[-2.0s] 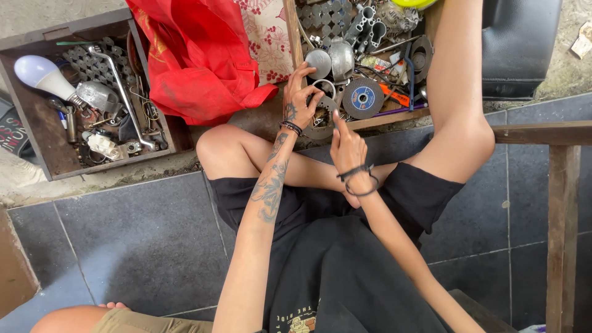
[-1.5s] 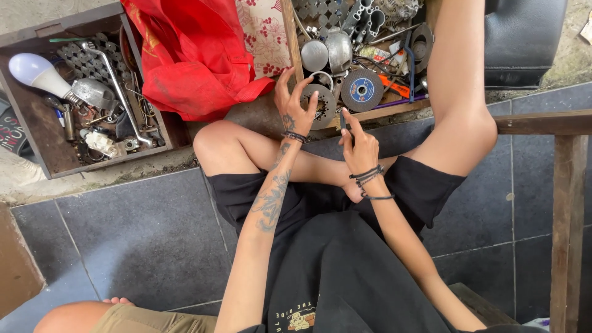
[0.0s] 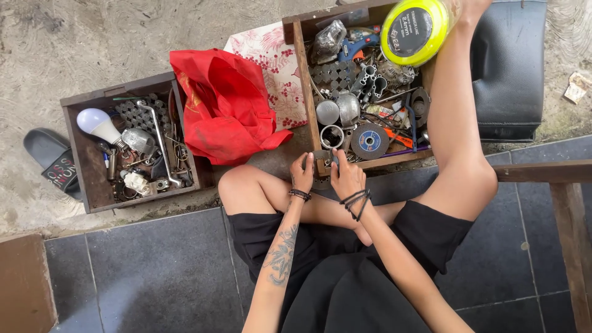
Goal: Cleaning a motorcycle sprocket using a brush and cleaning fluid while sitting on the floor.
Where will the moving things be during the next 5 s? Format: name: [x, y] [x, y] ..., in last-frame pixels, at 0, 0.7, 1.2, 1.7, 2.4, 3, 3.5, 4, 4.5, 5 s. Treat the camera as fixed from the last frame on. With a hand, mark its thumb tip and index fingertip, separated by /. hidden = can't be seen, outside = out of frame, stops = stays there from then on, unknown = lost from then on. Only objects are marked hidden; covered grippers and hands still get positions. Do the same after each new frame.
black-handled wire brush: [334, 159] [339, 158] [340, 157] [327, 157] [327, 156] [339, 163] [346, 164] [335, 162] [329, 155] [341, 162]
left hand: [312, 154]/[312, 158] [311, 152]/[317, 171] [305, 151]/[311, 171] [311, 157]/[316, 169] [310, 158]/[317, 171] [311, 157]/[316, 174] stops
right hand: [336, 163]/[334, 153] [341, 161]/[338, 151] [343, 161]/[339, 149] [333, 159]/[327, 149] [331, 162]/[324, 154] [344, 165]/[341, 165] [351, 163]/[347, 165] [345, 163]/[340, 163] [338, 159]/[334, 160] [346, 169]/[341, 167]

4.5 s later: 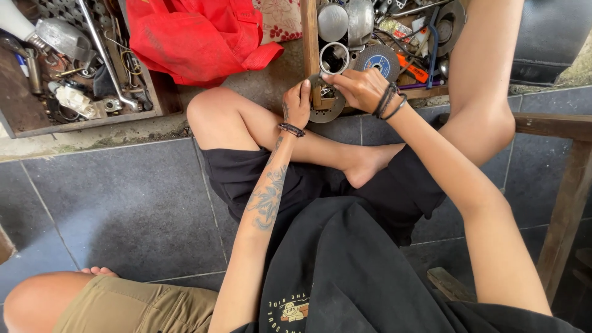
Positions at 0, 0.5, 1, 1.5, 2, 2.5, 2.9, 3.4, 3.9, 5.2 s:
toothed metal ring (sprocket plate): [323, 98] [323, 100] [322, 98] [319, 94] [321, 91] stops
black-handled wire brush: [327, 79] [342, 89] [341, 102] [356, 120] [341, 99] [337, 85] [340, 81] [336, 97] [332, 112] [337, 110]
left hand: [304, 81]/[312, 98] [305, 81]/[309, 103] [302, 80]/[307, 102] [306, 84]/[301, 98] [318, 70]/[301, 78] [315, 69]/[305, 81] stops
right hand: [338, 85]/[332, 86] [346, 99]/[340, 95] [342, 115]/[336, 108] [360, 131]/[358, 109] [344, 113]/[343, 88] [341, 98]/[340, 76] [343, 95]/[344, 73] [339, 106]/[339, 83] [336, 117]/[336, 95] [339, 118]/[339, 95]

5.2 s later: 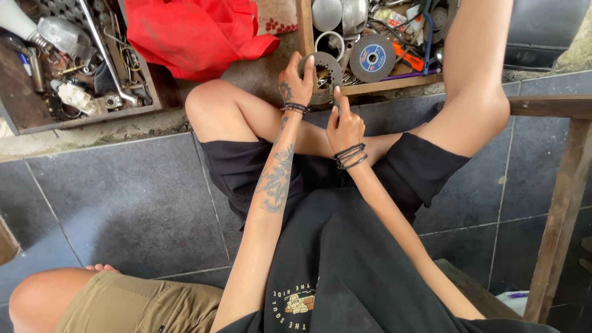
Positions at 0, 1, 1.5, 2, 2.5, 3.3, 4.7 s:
black-handled wire brush: [336, 99] [330, 83] [329, 85] [330, 79] [333, 76] [333, 79] [341, 71]
left hand: [311, 56]/[303, 70] [312, 57]/[303, 72] [309, 56]/[301, 71] [310, 56]/[301, 68] [322, 67]/[304, 56] [320, 66]/[305, 59] [305, 61]/[303, 73]
right hand: [338, 107]/[338, 84] [334, 93]/[332, 69] [332, 96]/[331, 71] [333, 86]/[333, 62] [366, 43]/[361, 48] [451, 8]/[440, 28] [355, 96]/[348, 76]

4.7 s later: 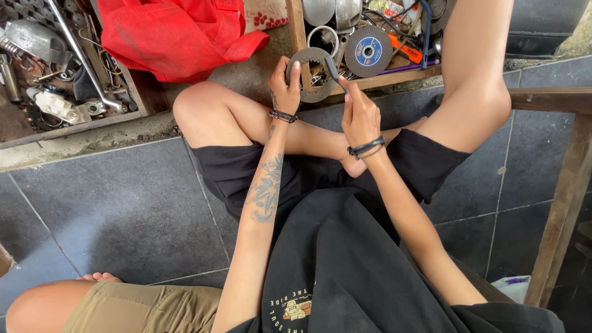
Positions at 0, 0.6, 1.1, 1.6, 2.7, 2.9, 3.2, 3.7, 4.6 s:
black-handled wire brush: [335, 74] [331, 97] [334, 87] [331, 85] [370, 107] [344, 110] [334, 83] [328, 77] [335, 87]
left hand: [297, 63]/[296, 75] [296, 64]/[294, 75] [295, 64]/[293, 75] [293, 62]/[292, 72] [303, 63]/[293, 58] [301, 70]/[294, 73] [300, 75]/[302, 80] [301, 73]/[300, 91] [299, 68]/[300, 87]
right hand: [350, 100]/[342, 79] [341, 118]/[338, 101] [340, 108]/[338, 92] [339, 109]/[336, 92] [370, 123]/[367, 120] [351, 123]/[347, 124] [340, 98]/[340, 106] [333, 92]/[328, 114] [341, 89]/[336, 111]

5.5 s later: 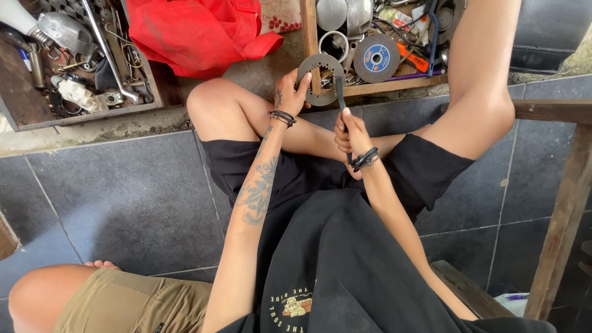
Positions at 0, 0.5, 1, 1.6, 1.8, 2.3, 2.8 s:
toothed metal ring (sprocket plate): [320, 80] [320, 82] [325, 76] [331, 63] [332, 64] [331, 65] [334, 69]
black-handled wire brush: [341, 102] [342, 109] [356, 91] [354, 92] [342, 98] [329, 87] [327, 108]
left hand: [313, 73]/[311, 88] [310, 73]/[310, 90] [324, 61]/[305, 60] [334, 42]/[327, 31] [345, 45]/[327, 38] [348, 46]/[324, 42] [341, 45]/[323, 44]
right hand: [348, 103]/[342, 124] [348, 113]/[342, 130] [367, 101]/[362, 99] [365, 103]/[358, 79] [356, 105]/[348, 96] [348, 99]/[338, 89] [344, 114]/[335, 107]

